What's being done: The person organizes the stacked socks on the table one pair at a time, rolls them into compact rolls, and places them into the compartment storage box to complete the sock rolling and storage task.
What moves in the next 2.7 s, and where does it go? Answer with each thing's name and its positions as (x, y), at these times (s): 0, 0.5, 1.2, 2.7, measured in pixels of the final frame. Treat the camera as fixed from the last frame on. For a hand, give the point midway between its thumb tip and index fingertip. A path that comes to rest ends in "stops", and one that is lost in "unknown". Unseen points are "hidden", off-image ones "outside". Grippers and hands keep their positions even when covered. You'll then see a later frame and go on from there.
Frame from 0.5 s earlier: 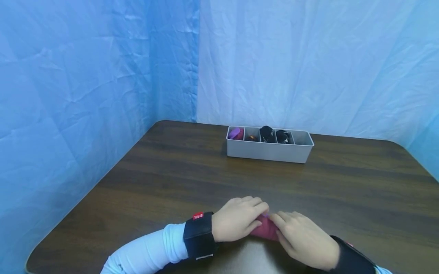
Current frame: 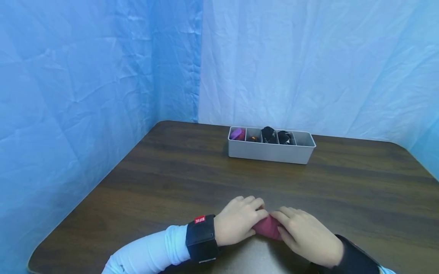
magenta and purple sock pair: (268, 227) (270, 227) (263, 227) (265, 201)
left hand: (262, 224) (261, 222) (259, 218) (263, 203)
right hand: (271, 221) (270, 227) (264, 229) (261, 203)

